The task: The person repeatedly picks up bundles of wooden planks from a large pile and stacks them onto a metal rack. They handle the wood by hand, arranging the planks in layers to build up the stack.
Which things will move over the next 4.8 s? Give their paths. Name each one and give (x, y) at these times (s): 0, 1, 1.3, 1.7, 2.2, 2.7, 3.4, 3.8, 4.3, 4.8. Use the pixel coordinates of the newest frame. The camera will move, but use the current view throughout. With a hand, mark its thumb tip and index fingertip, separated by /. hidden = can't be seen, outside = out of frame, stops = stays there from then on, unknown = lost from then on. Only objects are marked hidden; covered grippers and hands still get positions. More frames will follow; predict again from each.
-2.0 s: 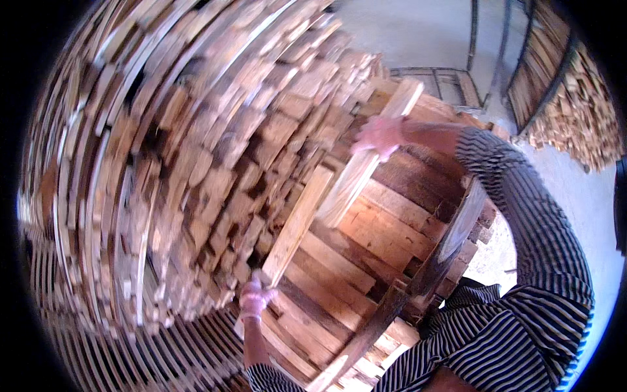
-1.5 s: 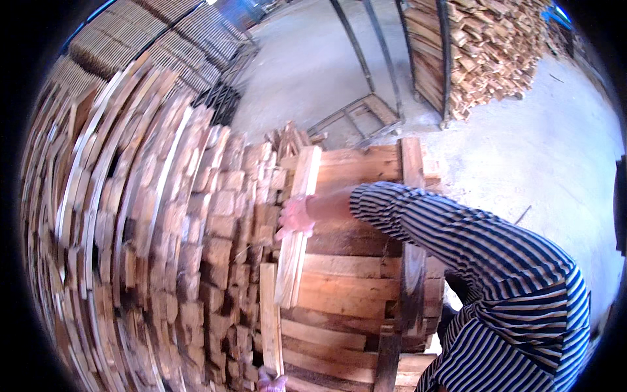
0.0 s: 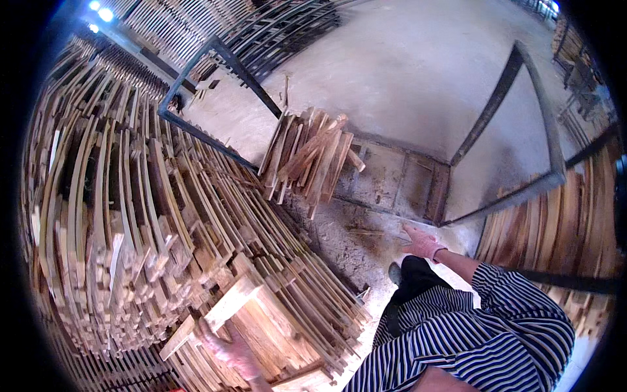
bundle of light wooden planks: (318, 157) (323, 140) (323, 140) (320, 139) (321, 143) (329, 144) (339, 144) (336, 145) (338, 140) (355, 154)
left hand: (229, 324)/(204, 319) (310, 169)/(294, 156) (312, 170)/(297, 159) (314, 166)/(300, 162) (310, 175)/(305, 178) (328, 181)/(317, 190) (348, 173)/(332, 176) (340, 173)/(339, 177) (349, 168)/(350, 170) (369, 177)/(374, 183)
right hand: (402, 253)/(405, 230) (356, 170)/(361, 157) (350, 189)/(361, 188) (324, 181)/(341, 179) (326, 168)/(335, 170) (341, 165)/(344, 168) (362, 170)/(361, 172) (357, 167)/(357, 168) (359, 156)/(359, 159) (371, 164)/(373, 170)

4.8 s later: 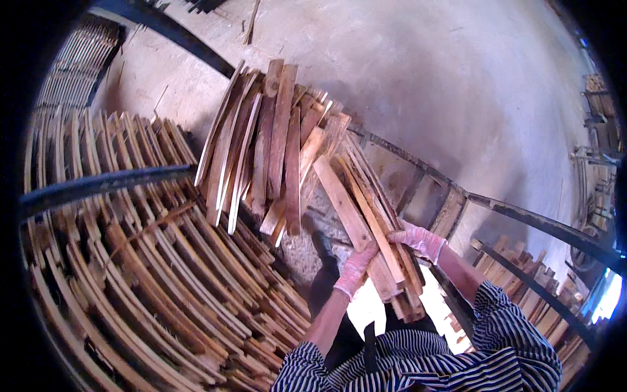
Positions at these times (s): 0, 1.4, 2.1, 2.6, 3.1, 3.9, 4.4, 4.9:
bundle of light wooden planks: (370, 225) (351, 310) outside outside outside outside hidden hidden
bundle of reddish wooden planks: hidden hidden hidden hidden hidden (315, 333) (292, 176) (313, 167)
left hand: (376, 244)/(377, 239) (372, 314)/(360, 303) outside outside outside outside/(301, 366) (309, 229)/(280, 220) (339, 247)/(326, 231)
right hand: (389, 237)/(383, 223) (369, 314)/(367, 287) outside/(374, 379) outside outside (334, 358)/(338, 330) (377, 272)/(385, 257) (317, 203)/(317, 200)

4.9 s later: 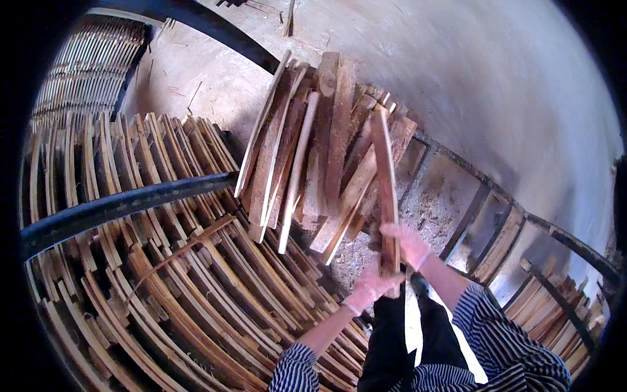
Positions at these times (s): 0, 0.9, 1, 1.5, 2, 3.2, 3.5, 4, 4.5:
bundle of reddish wooden planks: (386, 191) (369, 170) (377, 177) (371, 186) (390, 195) (457, 325) (442, 353) (398, 313) (408, 336)
left hand: (401, 278)/(387, 256) (376, 254)/(361, 232) (346, 245)/(334, 234) (312, 240)/(314, 243) (370, 249)/(350, 250) (457, 325)/(446, 314) (433, 348)/(431, 341) (380, 305)/(396, 301) (415, 374)/(385, 352)
right hand: (383, 229)/(379, 221) (367, 209)/(378, 194) (362, 212)/(381, 199) (356, 205)/(387, 197) (395, 206)/(393, 201) (469, 309)/(456, 306) (447, 337)/(441, 339) (392, 299)/(391, 303) (430, 350)/(435, 318)

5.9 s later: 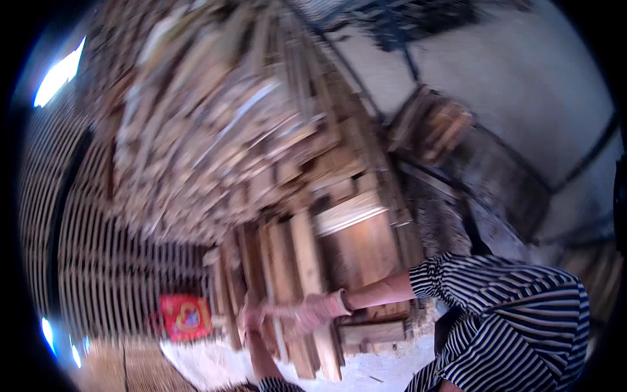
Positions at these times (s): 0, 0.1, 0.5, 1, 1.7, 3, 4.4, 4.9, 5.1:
bundle of long wooden planks: (411, 120) (411, 120) (411, 120) (411, 107) (417, 118) (469, 145) (477, 203) (466, 177) (450, 212)
left hand: (266, 300)/(258, 284) (265, 289)/(253, 274) (413, 163)/(392, 156) (393, 109)/(391, 114) (408, 111)/(403, 124) (468, 150)/(471, 158) (481, 207)/(459, 212) (503, 229)/(449, 213) (494, 275)/(433, 258)
right hand: (294, 341)/(269, 306) (338, 327)/(307, 306) (439, 164)/(430, 171) (435, 139)/(437, 143) (415, 122)/(420, 133) (474, 128)/(473, 137) (491, 188)/(485, 182) (508, 202)/(500, 177) (495, 228)/(484, 194)

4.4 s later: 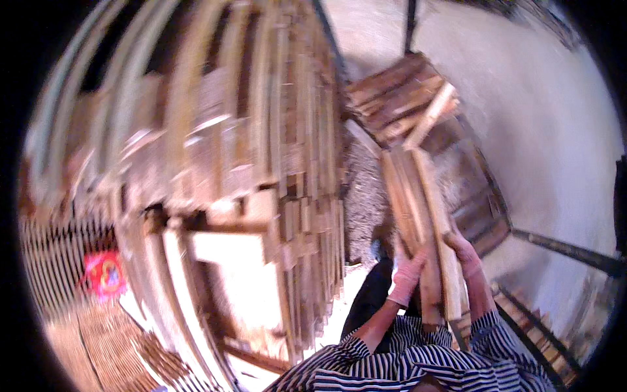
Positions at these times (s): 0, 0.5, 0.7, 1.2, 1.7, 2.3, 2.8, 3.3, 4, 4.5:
bundle of long wooden planks: (423, 235) (414, 261) (359, 318) (222, 379) (164, 333) (172, 317) (177, 316) (168, 316) stops
dark reddish-brown plank: hidden (131, 275) (131, 275) (131, 275) (131, 275) (131, 275) (142, 262) (151, 279) (140, 260) (131, 244)
light tan wooden plank: hidden hidden hidden hidden hidden (181, 331) (181, 331) (181, 331) (126, 332) (120, 291)
left hand: (425, 249)/(397, 233) (422, 362)/(370, 292) outside/(325, 341) outside/(213, 369) (153, 337)/(133, 304) (135, 291)/(127, 276) (144, 259)/(133, 247) (140, 266)/(150, 259) (133, 251)/(134, 241) (131, 242)/(125, 230)
right hand: (449, 239)/(446, 217) (459, 286)/(467, 240) (424, 318)/(434, 264) outside/(256, 331) (162, 340)/(166, 310) (172, 311)/(163, 294) (186, 313)/(178, 296) (182, 320)/(173, 305) (144, 313)/(130, 296) (138, 268)/(133, 250)

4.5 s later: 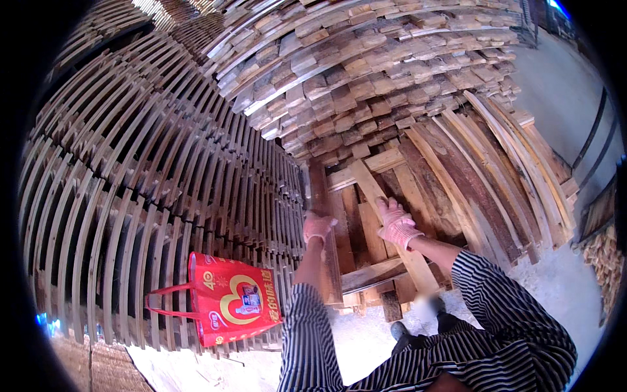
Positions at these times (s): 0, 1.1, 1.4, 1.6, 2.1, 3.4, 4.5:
light tan wooden plank: (394, 227) (349, 237) stops
orange-brown plank with bark: (453, 196) (453, 189) (461, 200) (410, 222) (368, 226) (338, 239) (338, 239)
tan knotted wooden plank: hidden (428, 189) (428, 189) (428, 189) (428, 189) (384, 213) (427, 213)
left hand: (333, 221)/(312, 213) (328, 207)/(320, 210) (330, 208)/(322, 211) (330, 212)/(323, 210) (329, 208)/(322, 211) (328, 207)/(320, 211) (322, 207)/(309, 208)
right hand: (381, 228)/(382, 198) (453, 194)/(463, 169) (456, 187)/(457, 179) (416, 210)/(413, 195) (350, 219)/(359, 200) (388, 211)/(396, 198) (468, 179)/(468, 167)

